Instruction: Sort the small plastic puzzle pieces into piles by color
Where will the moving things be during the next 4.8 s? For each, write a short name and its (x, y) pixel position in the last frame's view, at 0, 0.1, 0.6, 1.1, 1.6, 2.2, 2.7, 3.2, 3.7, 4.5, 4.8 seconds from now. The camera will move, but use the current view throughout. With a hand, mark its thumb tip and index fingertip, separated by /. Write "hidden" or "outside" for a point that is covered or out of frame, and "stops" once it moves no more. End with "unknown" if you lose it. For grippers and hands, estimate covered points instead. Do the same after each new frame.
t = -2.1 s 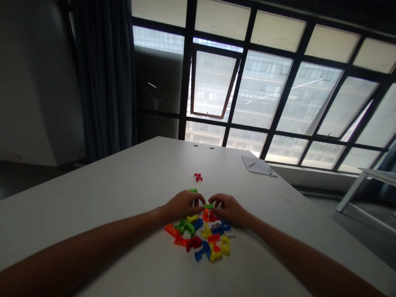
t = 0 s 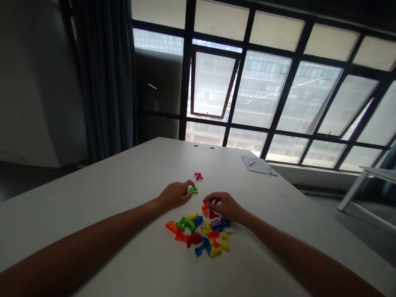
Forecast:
small orange puzzle piece: (205, 209) (208, 197) (213, 199) (213, 200) (212, 196) (215, 192) (220, 178) stops
red puzzle piece: (213, 214) (213, 214) (213, 214) (213, 214) (213, 214) (213, 214) (213, 214) (213, 214) (207, 194) (206, 193) (199, 184)
left hand: (191, 193)/(194, 188) (191, 192)/(193, 187) (193, 193)/(193, 190) (192, 193)/(192, 190) (208, 201)/(209, 194) (207, 199)/(205, 194) (196, 204)/(193, 206) (196, 203)/(193, 206) (204, 206)/(202, 196) (205, 197)/(206, 189) (198, 187)/(197, 181)
right hand: (207, 205)/(203, 202) (210, 197)/(209, 194) (216, 198)/(215, 197) (218, 200)/(215, 200) (216, 199)/(216, 192) (220, 195)/(219, 193) (223, 181)/(220, 179) (215, 198)/(211, 200) (207, 192)/(209, 191) (208, 199)/(207, 192) (213, 194)/(210, 184)

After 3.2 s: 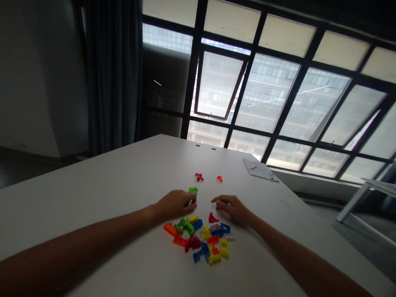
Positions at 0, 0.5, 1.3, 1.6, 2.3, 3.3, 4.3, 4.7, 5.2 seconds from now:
red puzzle piece: (213, 219) (208, 197) (207, 196) (200, 185) (195, 177) stops
clear puzzle piece: (215, 227) (215, 227) (215, 227) (215, 227) (215, 227) (215, 206) (211, 202) (229, 192) (248, 202)
left hand: (197, 205)/(193, 207) (205, 209)/(202, 199) (206, 200)/(207, 192) (200, 188)/(199, 183) (192, 178)/(189, 175) (194, 192)/(197, 185) (208, 207)/(208, 199) (206, 200)/(207, 193) (203, 199)/(205, 199)
right hand: (216, 202)/(211, 203) (209, 195)/(210, 193) (209, 202)/(208, 194) (215, 197)/(212, 187) (223, 209)/(219, 209) (219, 208)/(220, 205) (216, 206)/(214, 200) (231, 196)/(229, 187) (247, 204)/(244, 199)

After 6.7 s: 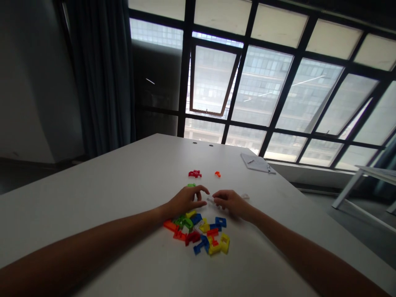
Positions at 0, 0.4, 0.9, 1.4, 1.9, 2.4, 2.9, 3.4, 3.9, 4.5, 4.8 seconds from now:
clear puzzle piece: (211, 200) (209, 201) (210, 201) (242, 185) (245, 194) stops
blue puzzle piece with square hole: (221, 222) (221, 222) (221, 222) (221, 222) (221, 222) (221, 222) (216, 197) (210, 199) stops
left hand: (206, 204)/(208, 195) (207, 204)/(208, 199) (207, 203)/(207, 197) (205, 196)/(206, 191) (205, 197)/(205, 195) (205, 196)/(204, 197) (205, 195)/(206, 191) (207, 202)/(208, 194) stops
right hand: (212, 201)/(211, 201) (211, 199)/(208, 199) (212, 203)/(211, 200) (244, 184)/(242, 183) (247, 193)/(243, 193) (230, 203)/(226, 202) (220, 203)/(216, 191) (213, 207)/(217, 195) (215, 206)/(217, 196) (215, 205)/(217, 194) (216, 200)/(218, 191)

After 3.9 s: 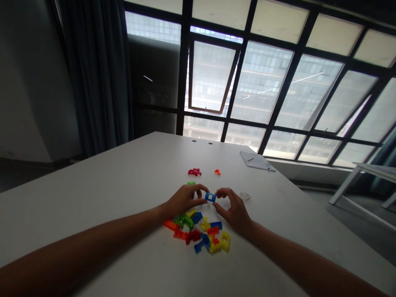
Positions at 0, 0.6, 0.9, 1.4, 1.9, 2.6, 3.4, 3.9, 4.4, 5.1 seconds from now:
blue puzzle piece with square hole: (210, 197) (210, 197) (212, 195) (210, 194) (211, 195) (211, 196) (233, 171) (233, 172) stops
blue oblong puzzle piece: (216, 225) (216, 225) (216, 225) (216, 225) (216, 225) (216, 225) (216, 225) (216, 225) (217, 224) (211, 199)
left hand: (207, 202)/(208, 193) (208, 202)/(208, 193) (208, 202)/(210, 192) (206, 195)/(207, 194) (207, 200)/(208, 192) (207, 200)/(208, 193) (205, 193)/(206, 192) (205, 193)/(206, 193) (205, 191)/(205, 192) (208, 201)/(209, 196)
right hand: (216, 204)/(217, 194) (216, 203)/(217, 192) (216, 199)/(218, 189) (215, 202)/(213, 192) (216, 200)/(215, 192) (216, 200)/(214, 193) (232, 172)/(229, 166) (230, 172)/(226, 169) (222, 227)/(218, 224) (214, 204)/(212, 200)

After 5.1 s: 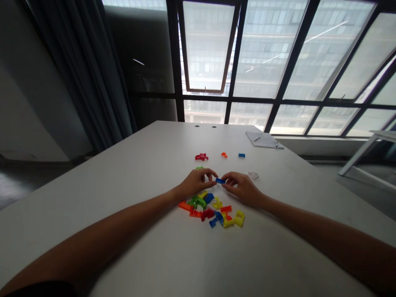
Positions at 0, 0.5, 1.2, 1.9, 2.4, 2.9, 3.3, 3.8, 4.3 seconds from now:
blue oblong puzzle piece: (220, 181) (222, 180) (222, 180) (222, 181) (222, 179) (221, 177) (221, 179) (229, 167) (246, 158)
right hand: (224, 185)/(222, 181) (224, 185)/(222, 180) (227, 184)/(224, 181) (227, 184)/(225, 180) (226, 181)/(224, 178) (226, 184)/(224, 176) (226, 182)/(225, 179) (233, 169)/(232, 164) (250, 159)/(248, 157)

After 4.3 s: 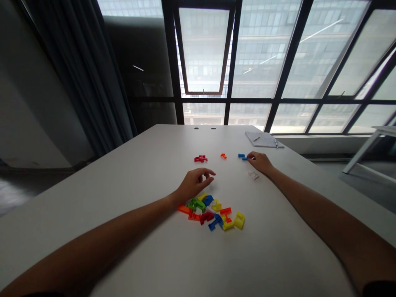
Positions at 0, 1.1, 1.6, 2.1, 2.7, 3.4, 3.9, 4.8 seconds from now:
orange H-shaped puzzle piece: (226, 214) (227, 207) (218, 178) (216, 180) (218, 180) (222, 166) (224, 159) (224, 159)
yellow notched puzzle piece: (217, 205) (217, 205) (217, 205) (217, 205) (217, 205) (217, 205) (217, 205) (222, 184)
left hand: (213, 178)/(215, 175) (214, 178)/(214, 178) (218, 185)/(217, 181) (216, 184)/(215, 181) (215, 183)/(214, 179) (207, 174)/(209, 171) (206, 178)/(209, 178) (214, 187)/(215, 182)
right hand: (249, 159)/(247, 158) (226, 204)/(227, 202) (219, 180)/(223, 180) (219, 187)/(219, 175) (222, 187)/(224, 173) unknown

